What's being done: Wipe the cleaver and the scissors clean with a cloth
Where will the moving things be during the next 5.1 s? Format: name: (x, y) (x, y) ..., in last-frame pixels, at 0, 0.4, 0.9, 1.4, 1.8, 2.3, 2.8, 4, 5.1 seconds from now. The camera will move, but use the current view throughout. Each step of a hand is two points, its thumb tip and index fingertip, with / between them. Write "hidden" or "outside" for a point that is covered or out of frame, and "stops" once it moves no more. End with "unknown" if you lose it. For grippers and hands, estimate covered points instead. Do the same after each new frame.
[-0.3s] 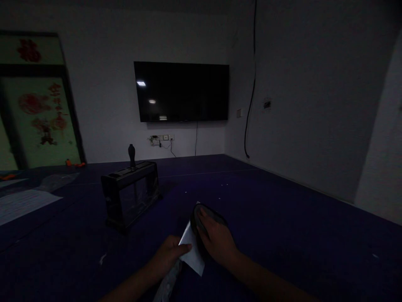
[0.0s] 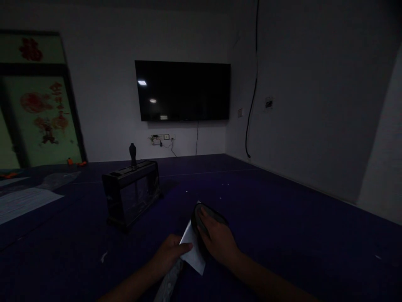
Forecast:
steel cleaver: (191, 247) (190, 246) (191, 247) (191, 247) (190, 245) (188, 245) (188, 241) stops
left hand: (193, 244)/(191, 257) (193, 244)/(192, 257) (194, 245)/(190, 258) (195, 251)/(193, 261) (197, 251)/(189, 264) (197, 250)/(188, 261) (195, 250)/(189, 260) (195, 248)/(188, 260) (196, 251)/(189, 260)

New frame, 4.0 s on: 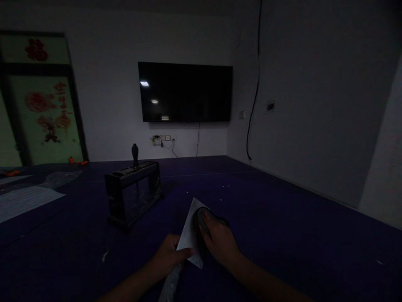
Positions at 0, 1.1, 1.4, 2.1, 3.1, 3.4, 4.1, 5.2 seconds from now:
right hand: (202, 227)/(199, 218) (202, 233)/(195, 218) (202, 234)/(195, 221) (201, 236)/(194, 221) (200, 236)/(194, 221) (200, 236)/(192, 222) (202, 232)/(196, 222) (202, 232)/(197, 223)

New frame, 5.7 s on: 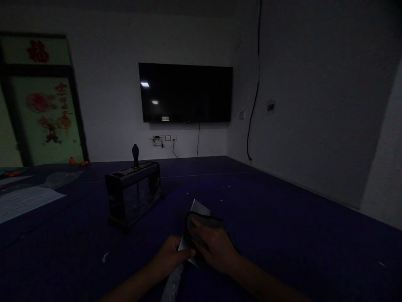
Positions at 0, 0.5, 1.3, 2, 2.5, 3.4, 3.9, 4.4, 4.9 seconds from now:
right hand: (199, 245)/(188, 227) (203, 237)/(197, 225) (199, 242)/(193, 230) (200, 242)/(193, 236) (199, 242)/(192, 233) stops

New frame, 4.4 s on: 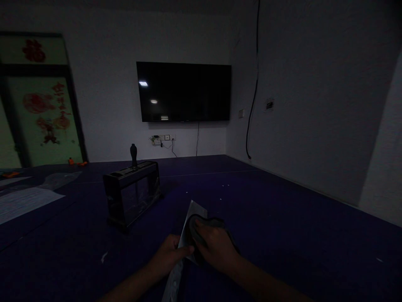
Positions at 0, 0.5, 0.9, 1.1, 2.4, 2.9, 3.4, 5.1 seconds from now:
steel cleaver: (184, 238) (184, 238) (184, 238) (184, 238) (183, 230) (176, 204) (118, 144) (134, 150)
gray and yellow cloth: (200, 229) (200, 229) (200, 228) (200, 228) (201, 227) (206, 221) (205, 224) (205, 224)
left hand: (195, 250)/(191, 257) (194, 249)/(191, 257) (195, 248)/(191, 257) (194, 249)/(190, 258) (189, 240)/(185, 251) (174, 212)/(171, 227) (120, 130)/(92, 141) (147, 145)/(138, 142)
right hand: (198, 241)/(192, 230) (199, 241)/(191, 229) (198, 241)/(191, 229) (197, 241)/(191, 230) (198, 235)/(193, 221) (199, 230)/(191, 220) (198, 231)/(192, 229) (199, 235)/(195, 235)

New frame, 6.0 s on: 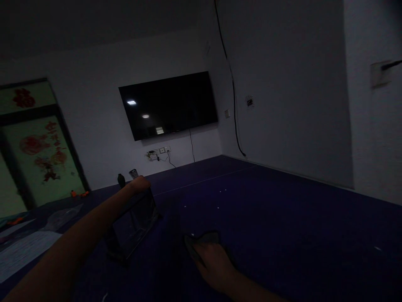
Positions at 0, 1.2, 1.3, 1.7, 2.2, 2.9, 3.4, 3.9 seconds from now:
gray and yellow cloth: (200, 242) (200, 245) (200, 244) (205, 239) (202, 245) (202, 250) (200, 252) (198, 255)
black-handled sharpening rod: (122, 183) (98, 151) (94, 145) (164, 218) (188, 245) (194, 244) (194, 245) (191, 250)
left hand: (150, 192)/(152, 186) (110, 130)/(111, 131) (106, 123)/(110, 125) (191, 247)/(196, 244) (203, 287)/(209, 287) (188, 263)/(192, 264) (198, 272)/(201, 277) (203, 283)/(202, 288)
right hand: (196, 259)/(192, 258) (195, 257)/(194, 257) (194, 257)/(194, 258) (196, 241)/(196, 251) (206, 222)/(192, 243) (196, 238)/(194, 243) (193, 239)/(192, 245) (190, 250)/(188, 246)

